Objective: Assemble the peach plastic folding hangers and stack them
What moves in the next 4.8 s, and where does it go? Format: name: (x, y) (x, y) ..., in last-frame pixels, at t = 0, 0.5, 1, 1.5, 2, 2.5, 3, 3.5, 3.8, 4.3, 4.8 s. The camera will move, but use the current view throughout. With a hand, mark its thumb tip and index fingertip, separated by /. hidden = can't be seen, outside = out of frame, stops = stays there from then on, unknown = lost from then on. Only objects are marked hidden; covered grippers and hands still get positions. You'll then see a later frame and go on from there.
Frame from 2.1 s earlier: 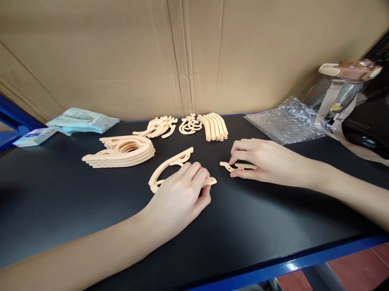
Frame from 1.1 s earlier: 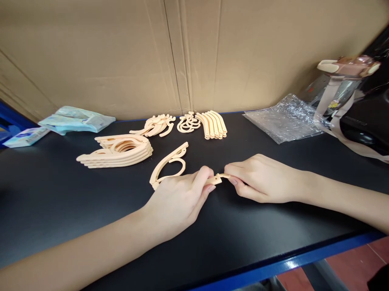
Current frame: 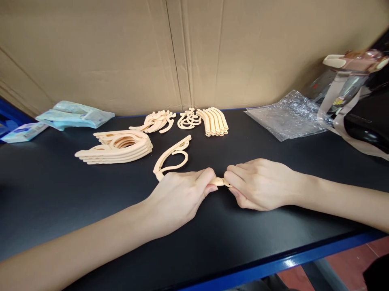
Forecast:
peach plastic folding hanger: (174, 167) (174, 167) (176, 166) (177, 167) (197, 188) (183, 174) (184, 177) (185, 180) (186, 181) (186, 180) (189, 178)
peach hooked hanger end piece: (228, 183) (234, 181) (239, 174) (240, 175) (239, 173) (241, 179) (225, 175) (214, 186) (213, 188) (215, 191) (214, 181)
left hand: (213, 183)/(208, 192) (212, 184)/(214, 182) (212, 188)/(218, 187) (215, 190)/(221, 189) (206, 173)/(212, 170) (187, 151)/(186, 148) (188, 150)/(189, 149) (185, 150)/(191, 148) (186, 149)/(191, 148) (186, 149)/(192, 148) (192, 156)/(199, 152)
right hand: (231, 184)/(236, 188) (225, 187)/(233, 181) (228, 193)/(233, 170) (228, 197)/(235, 174) (229, 191)/(237, 170) (228, 192)/(247, 182) (225, 206)/(233, 182) (226, 207)/(232, 198) (227, 207)/(234, 201) (228, 205)/(226, 203) (231, 185)/(224, 190)

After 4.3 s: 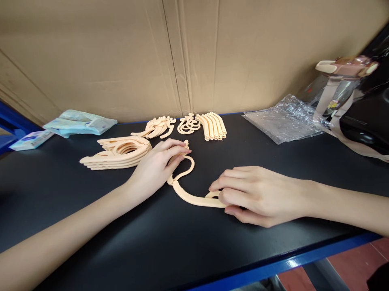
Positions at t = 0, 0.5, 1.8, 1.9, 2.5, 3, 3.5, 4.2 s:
peach plastic folding hanger: (186, 184) (189, 181) (194, 184) (195, 185) (218, 179) (208, 172) stops
peach hooked hanger end piece: (214, 194) (213, 184) (209, 179) (209, 179) (223, 165) (196, 161) (193, 164) hidden
left hand: (186, 154)/(191, 153) (191, 161)/(198, 156) (192, 166)/(206, 167) (192, 168)/(206, 167) (198, 179)/(207, 168) (201, 182)/(201, 171) (204, 185)/(200, 149) (205, 190)/(204, 156)
right hand: (227, 208)/(225, 206) (230, 188)/(224, 193) (225, 173)/(228, 178) (225, 171)/(226, 175) (227, 159)/(229, 161) (221, 170)/(217, 162) (220, 186)/(218, 166) (220, 188)/(223, 168)

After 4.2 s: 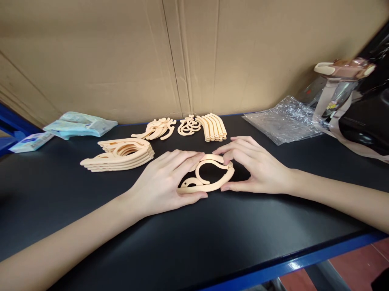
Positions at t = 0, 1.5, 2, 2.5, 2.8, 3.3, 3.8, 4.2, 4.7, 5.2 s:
peach plastic folding hanger: (207, 174) (121, 144) stops
left hand: (206, 191)/(205, 157) (112, 157)/(115, 129) (114, 156)/(119, 130) (111, 158)/(118, 126) (109, 157)/(115, 126) (109, 158)/(115, 128) (107, 158)/(113, 126) (108, 158)/(114, 126) (109, 160)/(112, 127) (104, 165)/(110, 126)
right hand: (221, 190)/(224, 169) (223, 192)/(216, 177) stops

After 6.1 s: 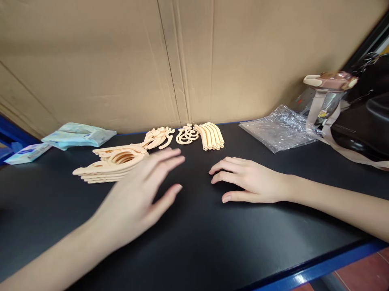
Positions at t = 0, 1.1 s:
left hand: (179, 184)/(185, 160) (181, 152)/(168, 149)

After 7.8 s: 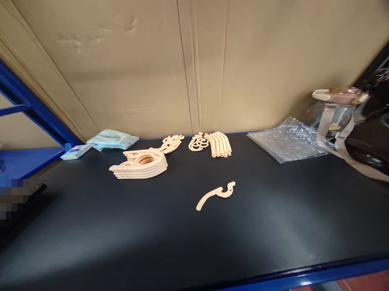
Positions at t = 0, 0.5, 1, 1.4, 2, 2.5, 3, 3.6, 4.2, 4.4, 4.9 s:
peach hooked hanger end piece: (218, 192) (218, 192) (216, 186) (215, 184) (216, 184) (216, 183) (217, 183) (220, 175) (217, 177) (219, 181) (217, 181)
peach hooked hanger end piece: hidden hidden hidden (163, 146) (164, 147) (173, 123) (206, 186) (206, 180) (212, 192) (211, 190) (214, 180)

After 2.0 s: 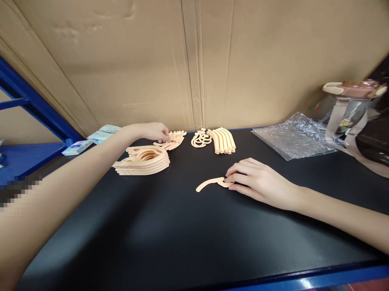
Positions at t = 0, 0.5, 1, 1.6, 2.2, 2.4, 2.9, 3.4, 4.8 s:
peach hooked hanger end piece: (218, 180) (218, 179) (219, 179) (223, 171) (219, 174) (221, 178) (219, 178) (220, 180) (216, 185)
peach hooked hanger end piece: (165, 142) (175, 117) (209, 183) (210, 177) (216, 189) (215, 188) (218, 177) (218, 179) (214, 182)
left hand: (171, 143)/(165, 144) (177, 111)/(174, 111) (212, 173)/(213, 172) (211, 178)/(209, 181) (214, 188)/(227, 179) (211, 186)/(226, 176) (210, 181)/(217, 171) (211, 182)/(220, 175) (207, 181)/(216, 179)
right hand: (231, 185)/(227, 186) (231, 185)/(227, 185) (233, 184)/(228, 186) (233, 179)/(229, 177) (234, 195)/(229, 184) (234, 192)/(230, 187) (235, 182)/(230, 180) (234, 184)/(229, 182) (234, 176)/(225, 171)

